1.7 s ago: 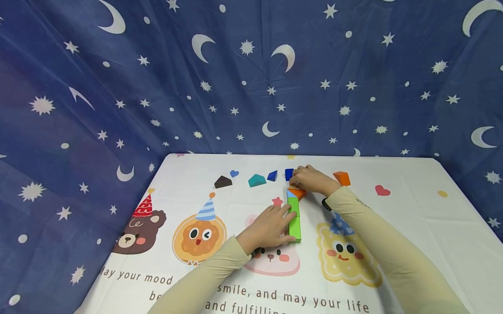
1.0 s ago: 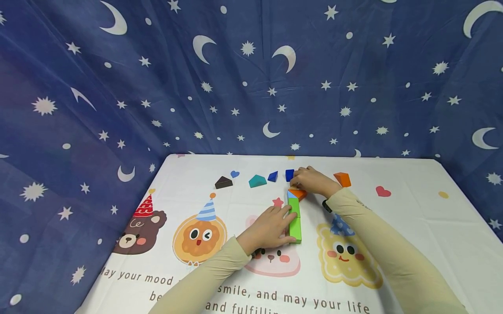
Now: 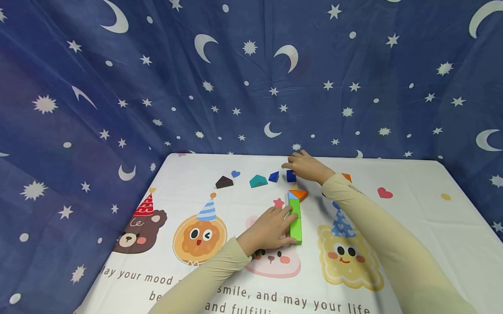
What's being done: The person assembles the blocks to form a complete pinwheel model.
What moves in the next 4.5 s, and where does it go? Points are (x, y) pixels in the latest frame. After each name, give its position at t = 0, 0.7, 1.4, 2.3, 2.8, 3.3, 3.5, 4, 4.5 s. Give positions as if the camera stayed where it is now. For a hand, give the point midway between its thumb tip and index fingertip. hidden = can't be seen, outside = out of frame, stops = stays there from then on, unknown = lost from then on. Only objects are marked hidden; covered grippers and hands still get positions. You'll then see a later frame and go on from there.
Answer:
teal block: (259, 181) (259, 181) (259, 183) (271, 188) (283, 185) (294, 182) (293, 183) (290, 184) (289, 184)
right hand: (288, 171) (265, 178) (262, 181) (275, 184) (286, 181) (298, 177) (297, 176) (290, 179) (292, 181)

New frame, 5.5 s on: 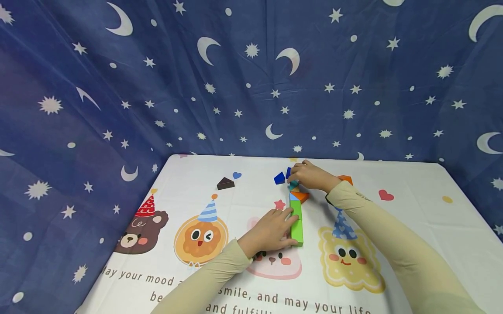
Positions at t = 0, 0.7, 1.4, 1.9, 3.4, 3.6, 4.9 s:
orange triangular block: (347, 179) (346, 180) (345, 182) (341, 181) (287, 177) (284, 177) (282, 179)
dark blue triangular block: (280, 179) (280, 179) (280, 179) (280, 179) (280, 179) (274, 181) (269, 182)
dark blue triangular block: (289, 172) (289, 172) (289, 172) (289, 172) (278, 170) stops
right hand: (292, 183) (305, 179) (346, 182) (342, 181) (289, 176) (285, 175) (299, 187)

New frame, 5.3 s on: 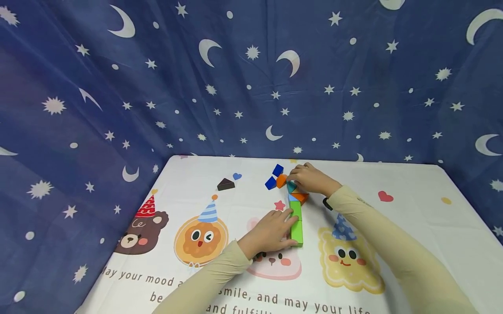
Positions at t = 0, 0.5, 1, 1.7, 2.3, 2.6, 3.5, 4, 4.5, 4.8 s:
right hand: (291, 183) (287, 185) (290, 185) (293, 188) (292, 190) (290, 193) (297, 190) (307, 198) (303, 201) (302, 202)

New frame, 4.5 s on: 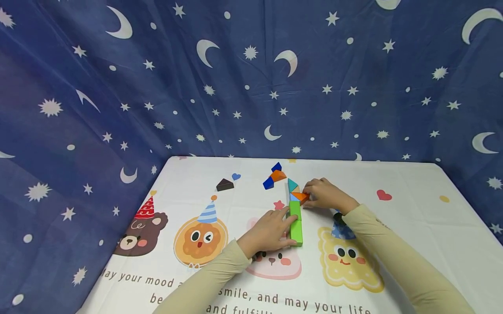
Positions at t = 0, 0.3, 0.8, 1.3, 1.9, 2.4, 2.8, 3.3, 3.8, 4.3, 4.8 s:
right hand: (302, 201) (301, 202) (301, 201) (302, 198) (301, 192) (303, 194) (298, 192) (289, 196) (296, 194) (300, 217) (295, 229)

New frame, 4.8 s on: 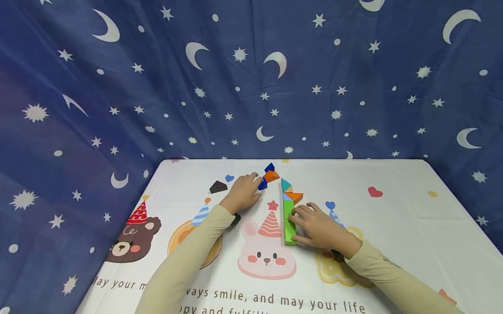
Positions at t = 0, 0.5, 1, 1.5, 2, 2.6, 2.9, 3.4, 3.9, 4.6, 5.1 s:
dark blue triangular block: (263, 185) (263, 183) (263, 183) (267, 191) (272, 191) (278, 190) stops
left hand: (262, 187) (262, 181) (263, 182) (267, 186) (270, 189) (276, 188) (277, 187) (278, 186) (278, 186) (264, 174) (270, 173)

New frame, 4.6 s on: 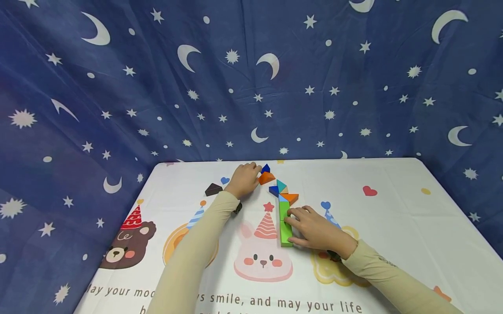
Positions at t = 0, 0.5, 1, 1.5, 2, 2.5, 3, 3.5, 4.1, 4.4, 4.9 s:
orange triangular block: (266, 178) (267, 176) (261, 180) (260, 188) (261, 193) (263, 198) (267, 197) (269, 194) stops
left hand: (259, 175) (265, 174) (259, 178) (258, 188) (259, 195) (260, 193) (262, 196) (264, 194) (264, 193) (265, 193) (269, 191)

